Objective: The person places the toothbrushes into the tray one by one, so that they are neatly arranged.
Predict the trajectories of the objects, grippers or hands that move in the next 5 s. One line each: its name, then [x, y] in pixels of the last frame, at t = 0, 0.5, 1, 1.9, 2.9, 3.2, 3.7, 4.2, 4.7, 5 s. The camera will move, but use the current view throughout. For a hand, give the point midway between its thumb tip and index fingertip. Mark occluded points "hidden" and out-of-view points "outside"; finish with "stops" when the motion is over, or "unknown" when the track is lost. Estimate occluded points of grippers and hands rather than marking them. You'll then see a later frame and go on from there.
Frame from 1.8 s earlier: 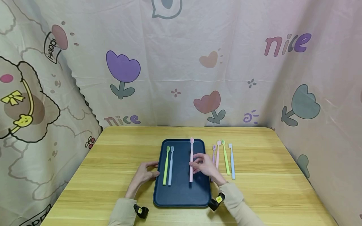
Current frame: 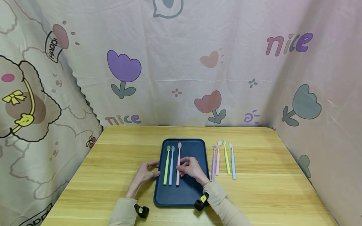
right hand: [174, 166] [173, 167] [173, 168] [173, 168] [172, 169] [172, 169] [172, 169] [172, 169] [180, 164] [199, 163]

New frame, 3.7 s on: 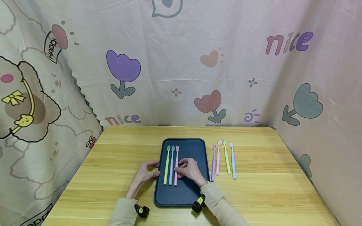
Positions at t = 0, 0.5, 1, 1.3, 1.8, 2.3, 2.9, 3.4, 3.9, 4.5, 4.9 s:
right hand: [172, 169] [172, 168] [180, 164] [199, 162] [229, 159] [231, 160] stops

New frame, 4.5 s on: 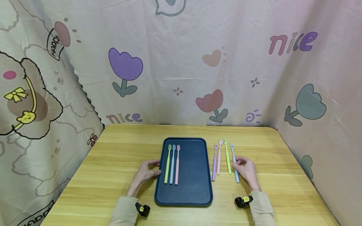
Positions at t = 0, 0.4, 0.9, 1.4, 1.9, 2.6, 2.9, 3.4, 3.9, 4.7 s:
light blue toothbrush: [235, 163] [235, 163] [235, 163] [235, 163] [235, 162] [235, 158] [232, 157] [223, 157] [213, 159] [198, 160]
right hand: [232, 163] [231, 163] [232, 163] [232, 163] [233, 163] [233, 159] [230, 158] [220, 160] [210, 161] [194, 162]

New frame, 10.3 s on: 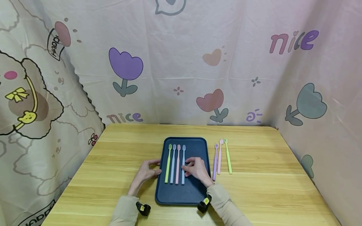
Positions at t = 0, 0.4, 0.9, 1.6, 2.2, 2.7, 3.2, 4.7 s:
right hand: [179, 166] [179, 166] [179, 167] [186, 163] [223, 156] [226, 157] [226, 161] [227, 164]

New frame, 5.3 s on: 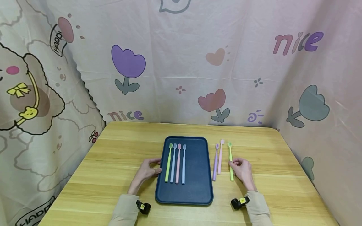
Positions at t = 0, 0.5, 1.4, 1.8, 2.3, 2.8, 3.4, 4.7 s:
lime green toothbrush: [231, 161] [231, 161] [231, 156] [221, 156] [209, 159] [201, 160] [195, 162] [192, 163]
right hand: [228, 164] [229, 163] [226, 159] [217, 160] [205, 162] [197, 164] [191, 165] [187, 166]

